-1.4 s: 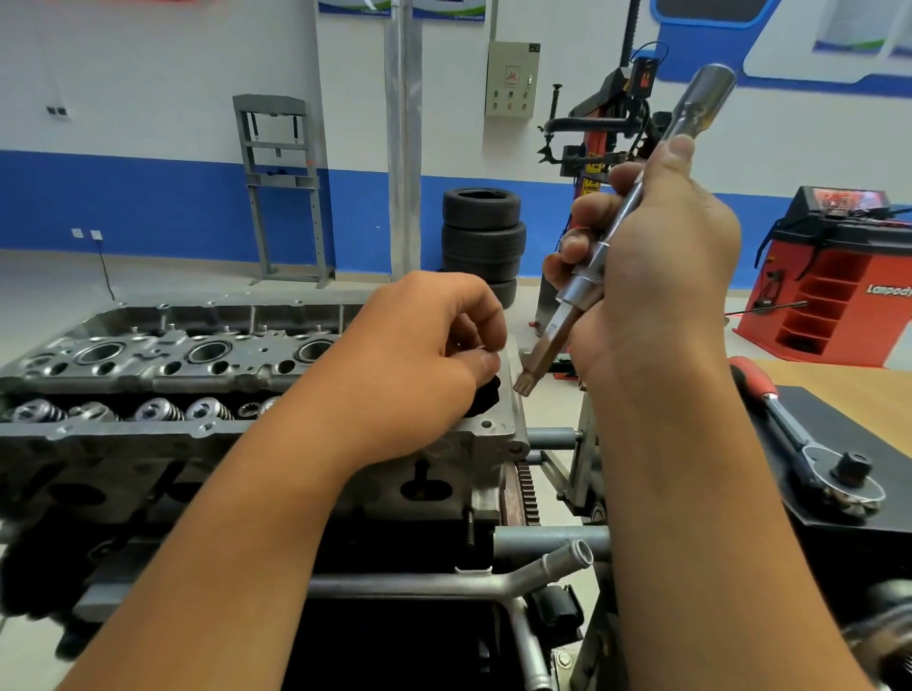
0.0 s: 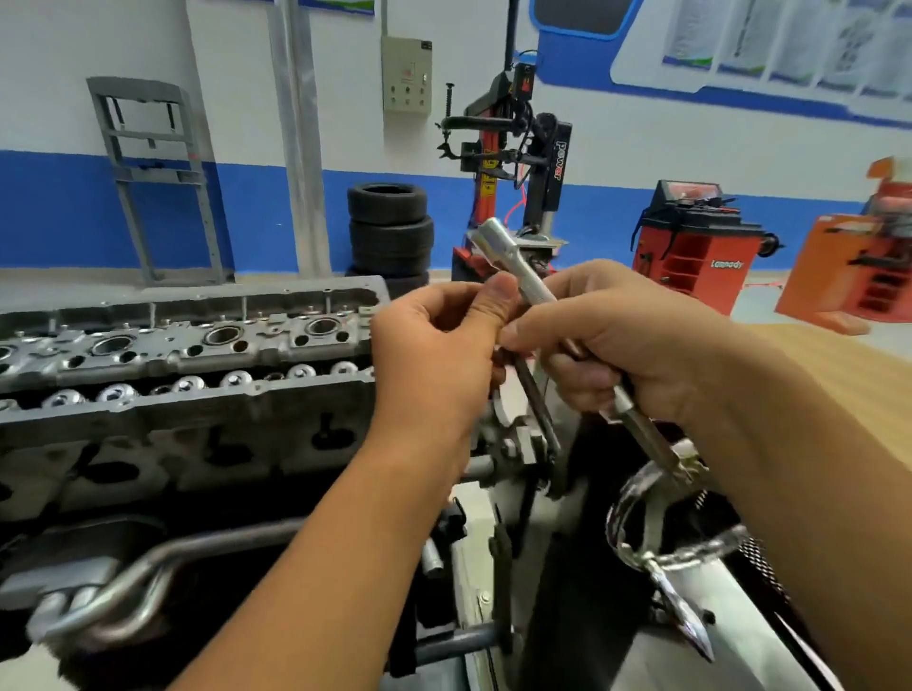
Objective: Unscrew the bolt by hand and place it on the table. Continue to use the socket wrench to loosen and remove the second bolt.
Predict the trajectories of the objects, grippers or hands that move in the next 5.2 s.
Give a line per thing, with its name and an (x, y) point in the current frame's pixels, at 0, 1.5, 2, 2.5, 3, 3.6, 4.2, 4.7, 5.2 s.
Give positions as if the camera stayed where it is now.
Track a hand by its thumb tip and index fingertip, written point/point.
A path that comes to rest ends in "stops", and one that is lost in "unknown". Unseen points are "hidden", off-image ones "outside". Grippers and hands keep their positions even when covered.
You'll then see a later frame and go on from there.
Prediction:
steel socket extension bar with bit: (573, 342) outside outside (847, 321) (289, 175) (267, 238) (250, 237) (265, 237) (239, 232)
long dark cylinder head bolt: (533, 399) outside outside hidden hidden hidden hidden hidden hidden
left hand: (501, 275)/(510, 300) (813, 561)/(842, 544) (698, 472)/(724, 471) (598, 413)/(607, 411) (371, 297)/(351, 241) (329, 340)/(301, 308) (305, 333)/(287, 311) (306, 335)/(289, 318) (272, 293)/(291, 301)
right hand: (501, 348)/(517, 349) outside outside (811, 199)/(825, 260) (182, 2)/(217, 137) (203, 215)/(261, 245) (183, 225)/(258, 234) (208, 227)/(278, 235) (134, 30)/(180, 135)

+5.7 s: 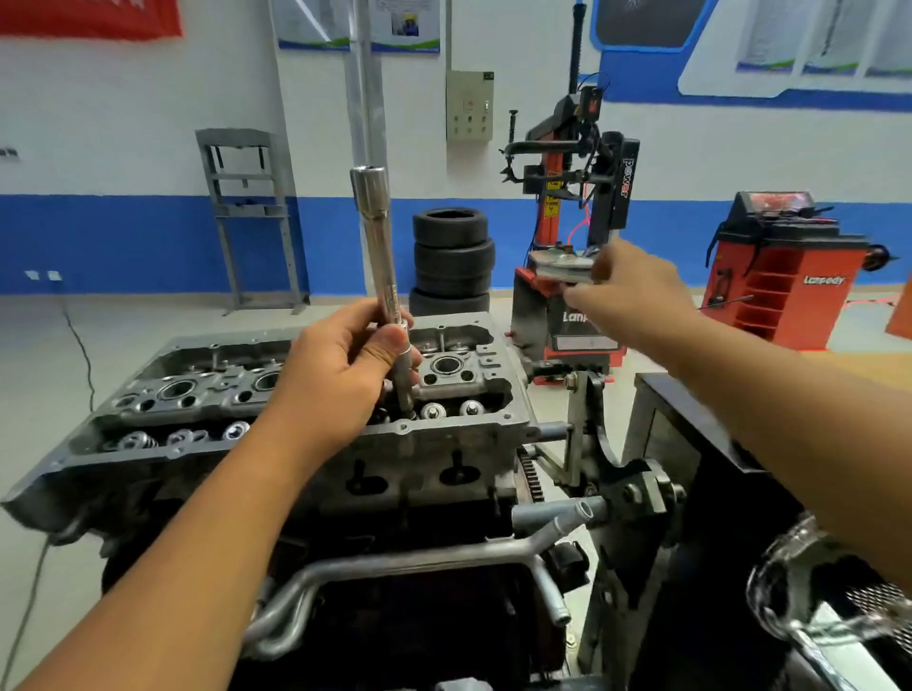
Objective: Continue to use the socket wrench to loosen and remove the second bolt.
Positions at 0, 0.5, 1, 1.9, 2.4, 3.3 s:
steel socket extension bar with bit: (388, 289) (398, 292) (389, 296) (401, 299) stops
red-handled ratchet wrench: (730, 397) (730, 396) (761, 366) (579, 279) (612, 246) (569, 269)
left hand: (394, 325)/(414, 326) (406, 324)/(425, 323) (395, 324)/(414, 324) (413, 320)/(427, 322) stops
right hand: (569, 288)/(588, 284) (734, 428)/(778, 434) (767, 373)/(804, 367) (486, 63)/(473, 101) (411, 126)/(428, 128) (397, 123)/(388, 153)

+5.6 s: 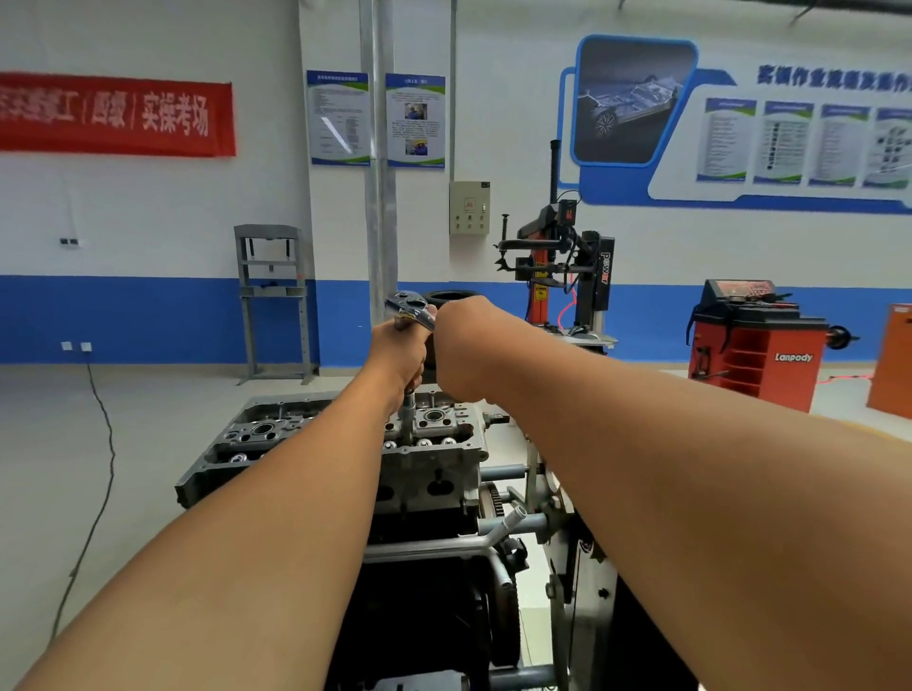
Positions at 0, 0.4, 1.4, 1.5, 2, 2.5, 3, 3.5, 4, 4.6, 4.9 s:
steel socket extension bar with bit: (408, 392) (408, 394) (408, 395) (409, 398) (411, 379) (415, 328) (399, 326) (416, 333) (387, 324) (402, 318) (408, 316)
red-handled ratchet wrench: (445, 325) (453, 328) (490, 326) (497, 328) (499, 315) (455, 294) (460, 297) (462, 308) (439, 298) (476, 332) (478, 308)
left hand: (424, 329)/(429, 334) (431, 325)/(431, 337) (438, 317)/(435, 335) (439, 318)/(436, 337) (446, 319)/(445, 336) (443, 325)/(433, 343) (426, 324)/(424, 338) (441, 327)/(432, 345) (386, 315)/(414, 347) (413, 309)/(439, 336) (405, 313)/(434, 329)
right hand: (443, 353)/(449, 346) (479, 349)/(481, 350) (517, 335)/(499, 339) (516, 340)/(500, 337) (527, 325)/(520, 328) (459, 296)/(458, 307) (467, 304)/(471, 303) (446, 288)/(444, 308) (410, 303)/(434, 312) (403, 297)/(427, 301) (418, 283)/(409, 289)

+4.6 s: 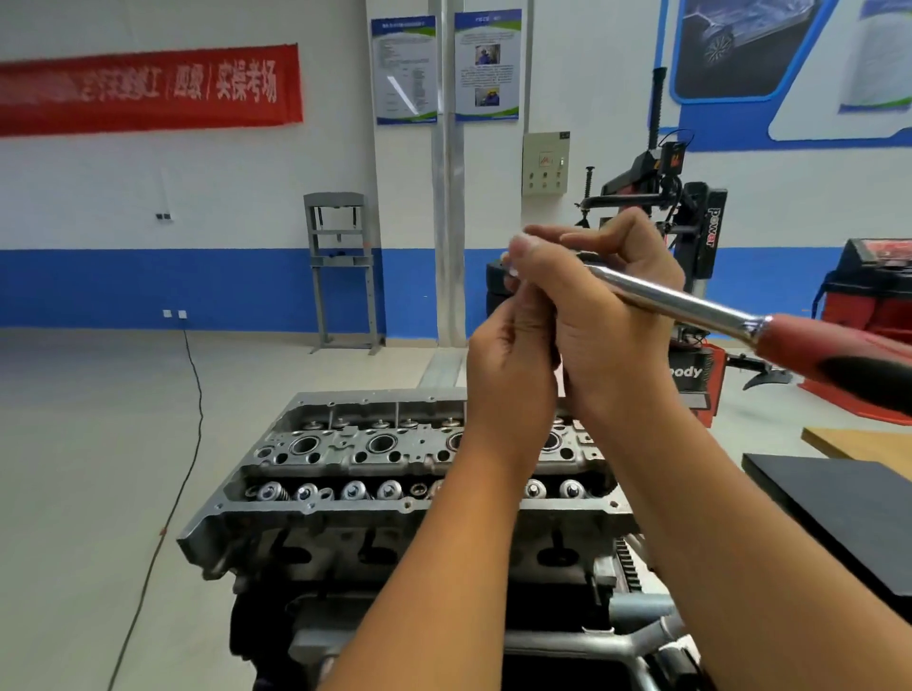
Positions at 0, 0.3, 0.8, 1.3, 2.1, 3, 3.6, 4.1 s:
steel socket extension bar with bit: (513, 291) (523, 286) (509, 333) (496, 380) (519, 371) (493, 368) (491, 361) (505, 367)
red-handled ratchet wrench: (748, 328) (705, 269) (727, 332) outside (905, 518) (857, 495) stops
left hand: (537, 274)/(579, 322) (518, 281)/(566, 309) (530, 289)/(571, 335) (486, 284)/(523, 330) (515, 376)/(541, 378) (507, 382)/(500, 394) (485, 397)/(497, 373) (499, 398)/(516, 380)
right hand: (521, 251)/(567, 258) (542, 228)/(525, 240) (500, 265)/(546, 246) (638, 142)/(699, 144) (873, 550)/outside (493, 384)/(498, 381) (489, 361)/(480, 378) (498, 362)/(499, 371)

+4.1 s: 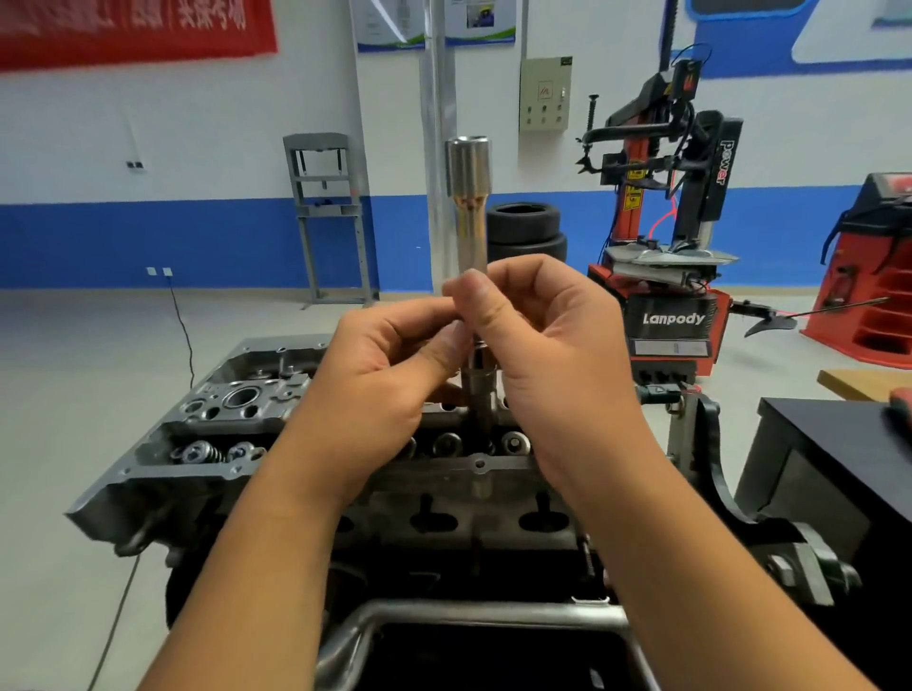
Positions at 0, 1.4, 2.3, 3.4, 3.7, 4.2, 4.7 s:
steel socket extension bar with bit: (475, 288) (480, 273) (488, 273) (484, 268) (487, 269) (483, 267) (491, 262)
left hand: (466, 329)/(492, 307) (481, 341)/(493, 310) (471, 326)/(497, 294) (470, 333)/(489, 294) (487, 345)/(487, 303) (489, 341)/(483, 307) (487, 337)/(477, 318)
right hand: (461, 278)/(466, 294) (466, 277)/(471, 300) (494, 264)/(453, 293) (483, 275)/(454, 295) (465, 272)/(468, 290) (470, 273)/(465, 291) (484, 261)/(463, 286)

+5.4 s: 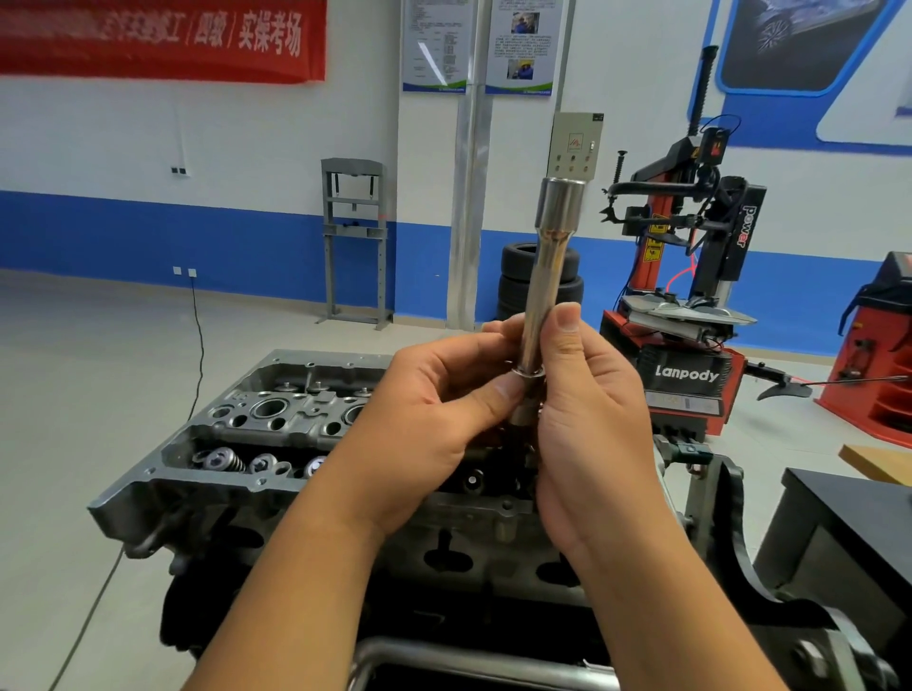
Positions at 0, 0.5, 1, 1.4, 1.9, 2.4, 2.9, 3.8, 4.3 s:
steel socket extension bar with bit: (537, 311) (536, 310) (516, 310) (513, 310) (537, 309) stops
left hand: (520, 380)/(543, 330) (527, 383)/(547, 340) (523, 383)/(531, 338) (529, 396)/(523, 355) (514, 381)/(538, 346) (517, 374)/(540, 340) (527, 371)/(544, 343) (536, 381)/(534, 351) (532, 391)/(532, 359)
right hand: (563, 304)/(501, 330) (533, 302)/(505, 329) (526, 317)/(493, 329) (517, 321)/(498, 337) (533, 314)/(500, 330) (542, 308)/(505, 324) (551, 306)/(503, 324) (532, 317)/(507, 329) (521, 315)/(514, 328)

